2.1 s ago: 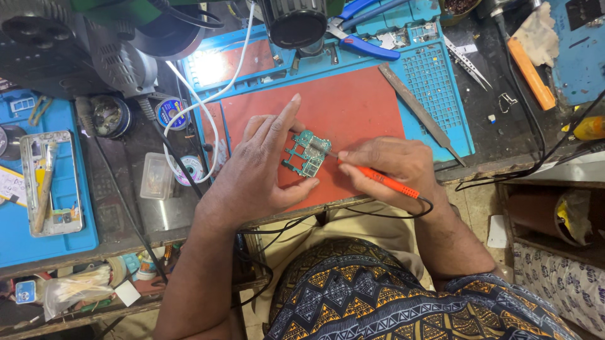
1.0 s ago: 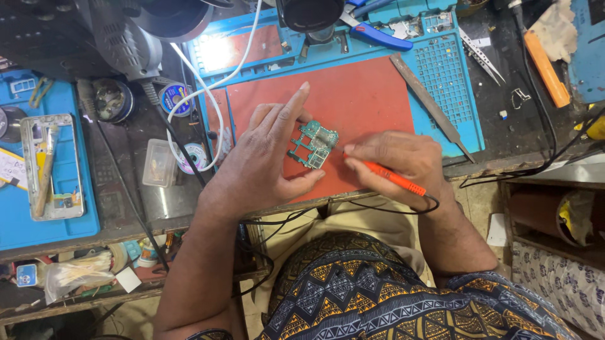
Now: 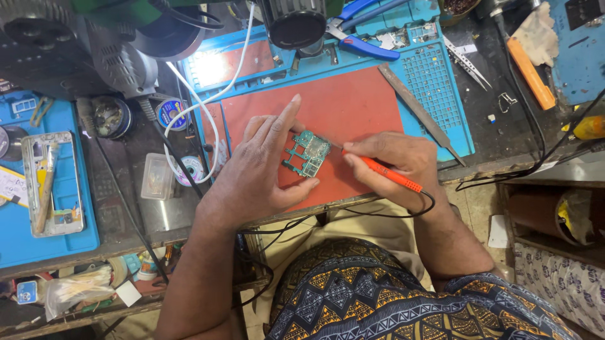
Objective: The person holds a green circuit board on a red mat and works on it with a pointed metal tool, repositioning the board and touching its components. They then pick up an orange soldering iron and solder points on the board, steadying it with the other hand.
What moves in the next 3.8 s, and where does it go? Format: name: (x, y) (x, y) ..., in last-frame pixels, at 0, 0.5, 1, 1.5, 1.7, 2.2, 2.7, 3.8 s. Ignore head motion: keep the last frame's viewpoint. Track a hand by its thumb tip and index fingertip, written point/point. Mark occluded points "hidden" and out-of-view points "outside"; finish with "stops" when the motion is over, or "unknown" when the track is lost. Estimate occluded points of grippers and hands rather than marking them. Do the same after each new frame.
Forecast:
orange-red probe with metal tip: (382, 170) (385, 167) (402, 163) (393, 175) (388, 179) (385, 184) stops
left hand: (312, 185)/(293, 95) (311, 186)/(295, 96) (304, 178)/(299, 93) (297, 177)/(299, 95) stops
right hand: (351, 163)/(349, 149) (354, 156)/(354, 143) (367, 150)/(362, 138) (359, 170)/(352, 155) (354, 171)/(350, 158) (351, 176)/(345, 162) stops

